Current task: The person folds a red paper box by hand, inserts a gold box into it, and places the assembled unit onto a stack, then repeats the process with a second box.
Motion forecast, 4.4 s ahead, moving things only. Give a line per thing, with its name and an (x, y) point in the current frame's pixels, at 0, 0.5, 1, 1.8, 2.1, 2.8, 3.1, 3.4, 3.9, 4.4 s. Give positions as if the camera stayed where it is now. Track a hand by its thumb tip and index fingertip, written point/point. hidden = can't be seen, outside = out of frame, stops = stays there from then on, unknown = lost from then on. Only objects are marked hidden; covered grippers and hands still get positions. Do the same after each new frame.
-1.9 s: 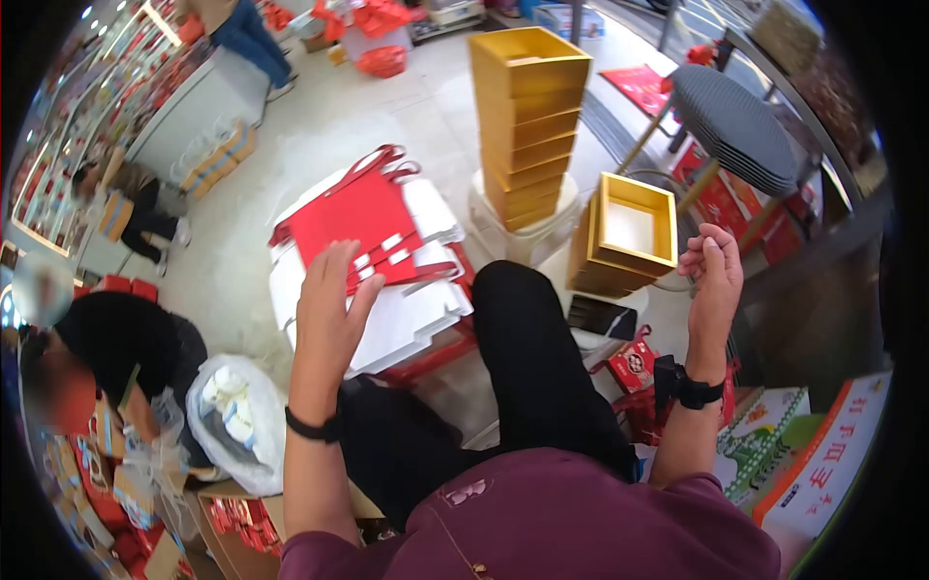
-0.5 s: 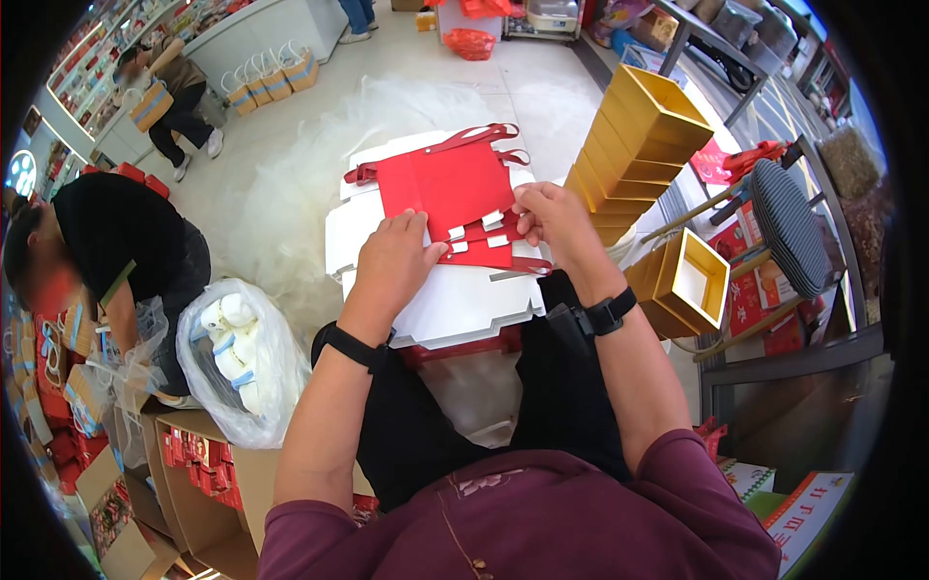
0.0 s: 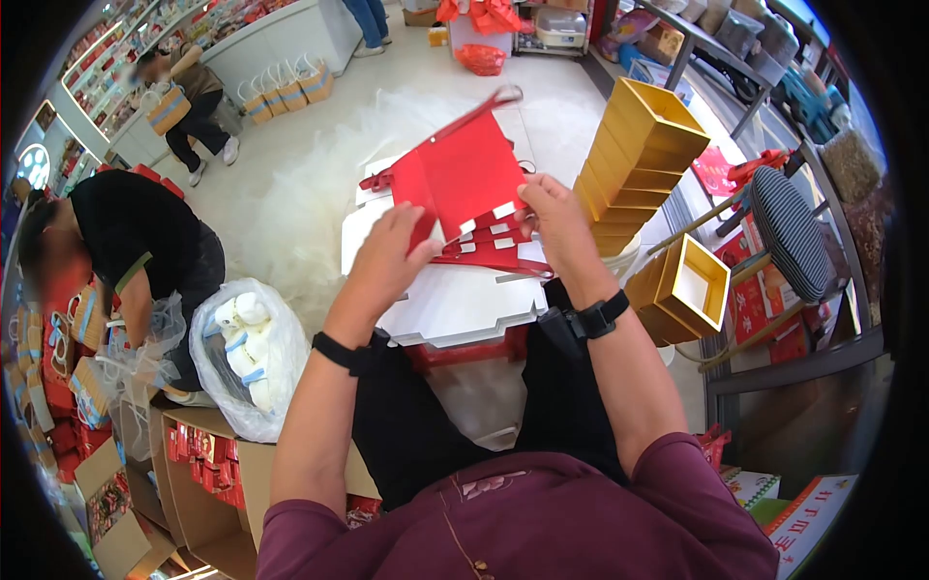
red paper gift box with ribbon handles: (459, 171) (473, 249) (486, 287) (476, 255) (494, 267) (447, 260) (460, 257) (468, 269) stops
left hand: (434, 244)/(417, 210) (400, 259)/(393, 235) (430, 308)/(411, 289) (421, 302)/(443, 272) (454, 338)/(474, 347) (407, 277)/(386, 257) (428, 277)/(395, 241) (434, 263)/(408, 219) (413, 242)/(415, 215) (419, 241)/(419, 217)
right hand: (521, 186)/(514, 190) (557, 192)/(545, 199) (545, 219)/(535, 222) (545, 254)/(518, 219) (534, 257)/(523, 230) (508, 267)/(490, 255) (511, 267)/(499, 245) (521, 244)/(505, 207) (525, 226)/(503, 212) (522, 247)/(507, 223)

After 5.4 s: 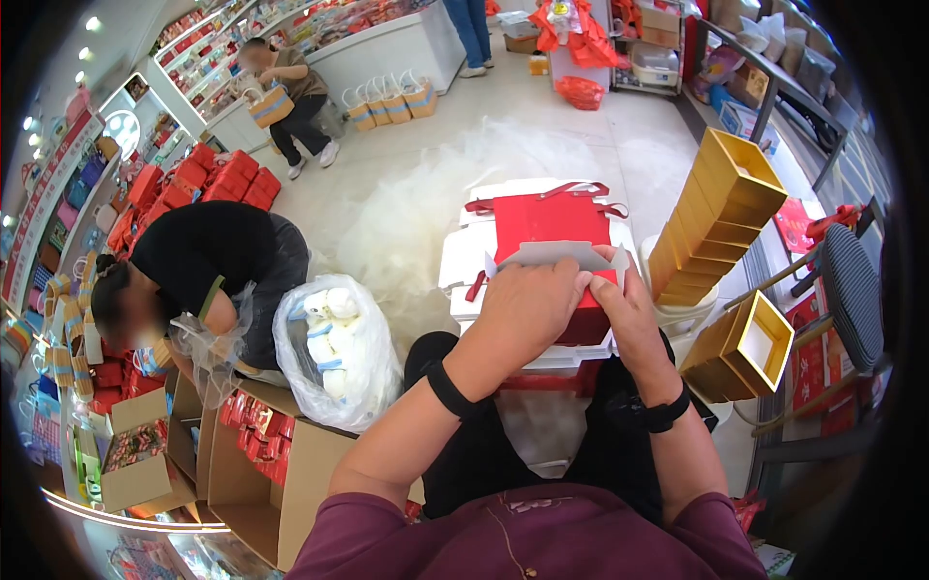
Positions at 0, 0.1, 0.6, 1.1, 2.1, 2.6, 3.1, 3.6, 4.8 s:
red paper gift box with ribbon handles: (578, 302) (579, 303) (578, 303) (553, 298) (560, 297) (560, 303) (557, 304) (555, 308) (718, 262)
left hand: (585, 278)/(562, 290) (580, 279)/(557, 290) (570, 279)/(569, 259) (519, 276)/(525, 249) (515, 269)/(535, 252) (513, 272)/(530, 266) (530, 281)/(532, 269) (512, 273)/(515, 234) (692, 341)/(741, 321)
right hand: (600, 277)/(591, 249) (607, 272)/(592, 248) (587, 283)/(576, 260) (588, 285)/(580, 263) (589, 279)/(570, 257) (597, 263)/(578, 262) (583, 282)/(577, 271) (588, 263)/(571, 262) (761, 304)/(728, 277)

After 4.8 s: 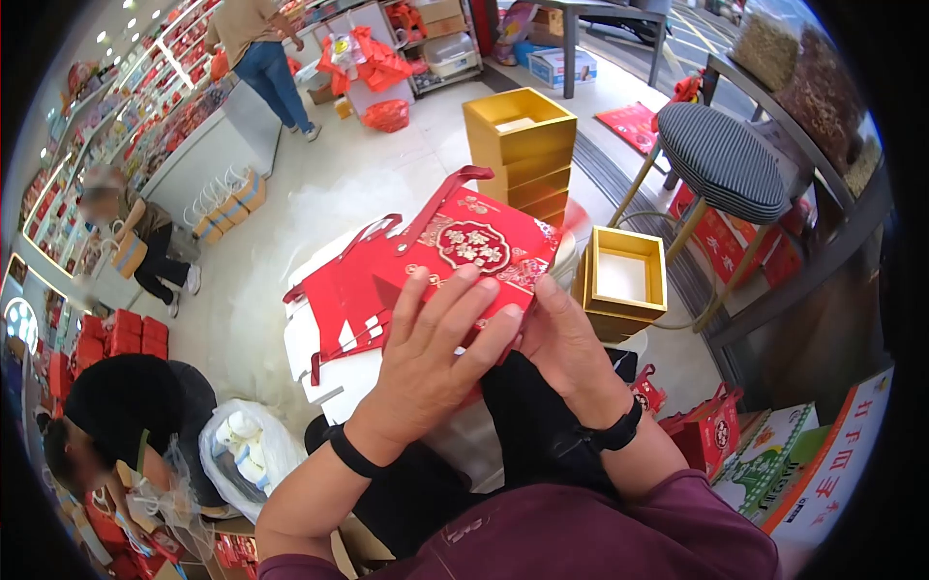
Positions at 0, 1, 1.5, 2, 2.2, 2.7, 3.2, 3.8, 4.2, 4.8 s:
red paper gift box with ribbon handles: (472, 258) (710, 179) (581, 268) (431, 365) (399, 383) (378, 397) (446, 389) (738, 357) (731, 364) (676, 371)
gold tray box: (520, 126) (508, 111) (450, 286) (394, 334) (383, 340) hidden hidden (672, 240) hidden hidden
left hand: (489, 346)/(517, 310) (492, 159)/(488, 141) (397, 348)/(404, 330) (358, 399)/(352, 389) (357, 412)/(352, 395) (363, 427)/(389, 373) (426, 395)/(420, 347) (458, 366)/(462, 332) (455, 377)/(470, 357) (468, 393)/(483, 378)
right hand: (549, 270)/(507, 257) (691, 258)/(664, 243) (642, 258)/(619, 247) (569, 282)/(543, 280) (544, 298)/(517, 299) (509, 330)/(486, 313) (549, 364)/(533, 314) (763, 323)/(728, 299) (761, 360)/(740, 349) (673, 368)/(680, 378)

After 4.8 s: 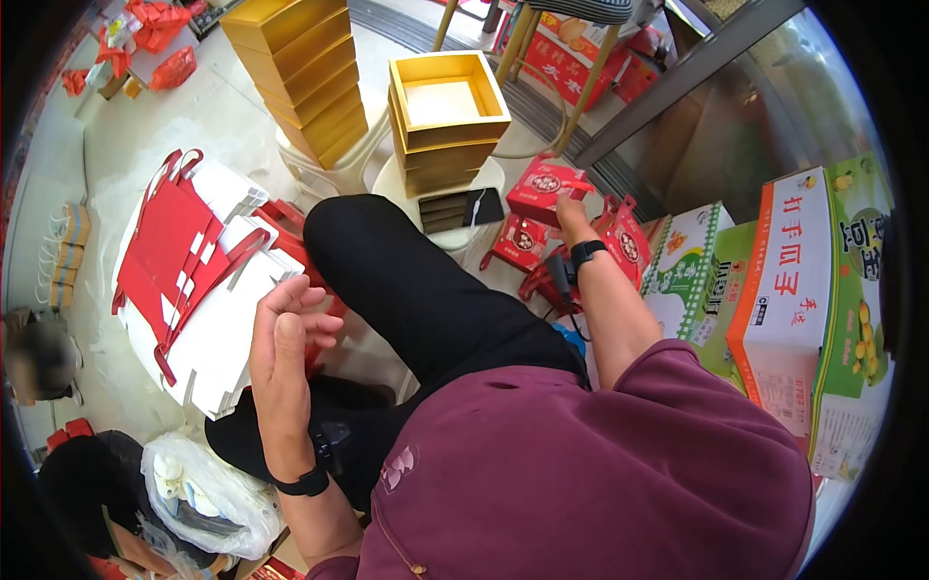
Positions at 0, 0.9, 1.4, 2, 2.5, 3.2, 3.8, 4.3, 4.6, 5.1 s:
red paper gift box with ribbon handles: (550, 190) (521, 226) (512, 228) stops
red paper gift box with ribbon handles: (164, 244) (164, 244) (164, 244) (164, 244) (164, 244) (167, 243) (122, 236) (232, 359) (204, 348) (248, 358)
left hand: (282, 308)/(304, 280) (327, 280)/(341, 272) (338, 302)/(346, 290) (195, 331)/(186, 313) (185, 323)/(150, 310) (186, 325)/(154, 314) (125, 366)/(80, 356) (175, 409)/(162, 397) (144, 428)/(155, 411) (164, 418)/(99, 415)
right hand: (546, 194)/(557, 203) (534, 250)/(535, 240) (516, 204)/(517, 200) (503, 89)/(487, 81) (214, 213)/(213, 196) (181, 210)/(185, 201) (131, 213)/(136, 221) (136, 312)/(133, 304) (181, 304)/(187, 291) (230, 327)/(240, 328)

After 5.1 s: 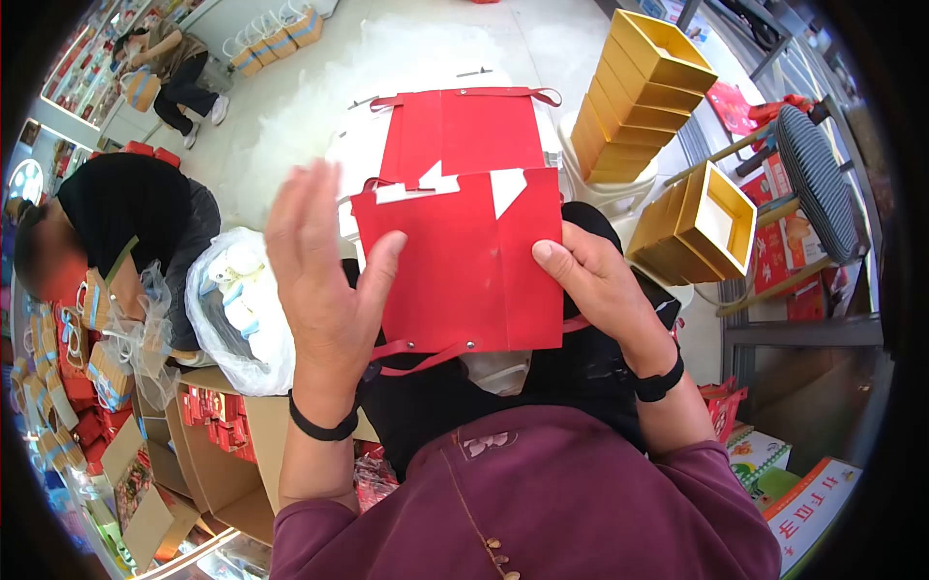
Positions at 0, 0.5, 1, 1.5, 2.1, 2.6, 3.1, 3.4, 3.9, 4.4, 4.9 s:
red paper gift box with ribbon handles: (462, 261) (495, 304) (488, 345) (483, 347) (487, 228) (460, 186) (449, 182) (449, 176) (447, 186) (443, 186) (446, 193)
left hand: (387, 239)/(341, 169) (452, 296)/(447, 236) (453, 330)/(440, 311) (460, 341)/(455, 315) (439, 273)/(407, 224) (420, 222)/(380, 191) (379, 171)/(374, 128) (384, 156)/(384, 124) (384, 179)/(370, 144) (353, 184)/(363, 140) (386, 177)/(385, 141)
right hand: (538, 240)/(521, 243) (530, 273)/(549, 285) (520, 303)/(540, 312) (496, 352)/(503, 288) (545, 238)/(516, 219) (523, 202)/(506, 185) (517, 148)/(495, 110) (507, 129)/(492, 104) (511, 135)/(483, 106) (482, 161)/(463, 131) (480, 162)/(457, 129)

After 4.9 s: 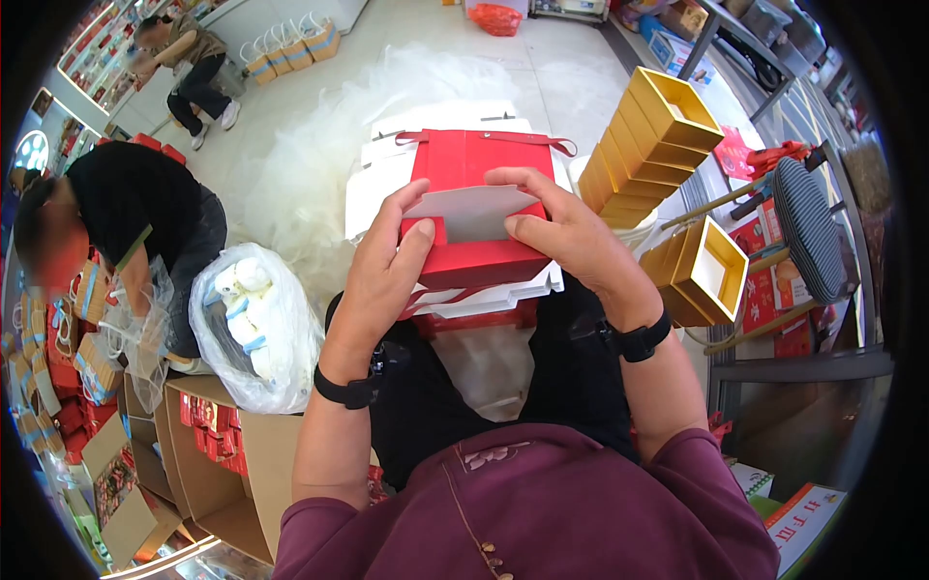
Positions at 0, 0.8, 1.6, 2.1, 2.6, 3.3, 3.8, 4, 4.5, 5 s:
red paper gift box with ribbon handles: (473, 239) (472, 238) (477, 248) (621, 239) (721, 254) (746, 283) (739, 286) (723, 286) (697, 296) (685, 307)
gold tray box: (674, 110) (674, 110) (674, 110) (674, 110) (674, 110) (674, 110) (670, 167) (647, 225) (615, 250) (601, 260)
left hand: (427, 224)/(424, 187) (431, 220)/(436, 203) (470, 293)/(417, 211) (592, 312)/(633, 281) (693, 278)/(734, 218) (680, 137)/(680, 117) (645, 201)/(675, 188) (606, 266)/(640, 251) (567, 302)/(589, 290) (551, 311)/(572, 297)
right hand: (513, 219)/(493, 183) (499, 219)/(491, 201) (545, 181)/(512, 177) (683, 273)/(630, 237) (758, 297)/(735, 263) (771, 318)/(758, 288) (772, 313)/(759, 290) (763, 308)/(747, 290) (745, 307)/(725, 287) (734, 315)/(715, 293)

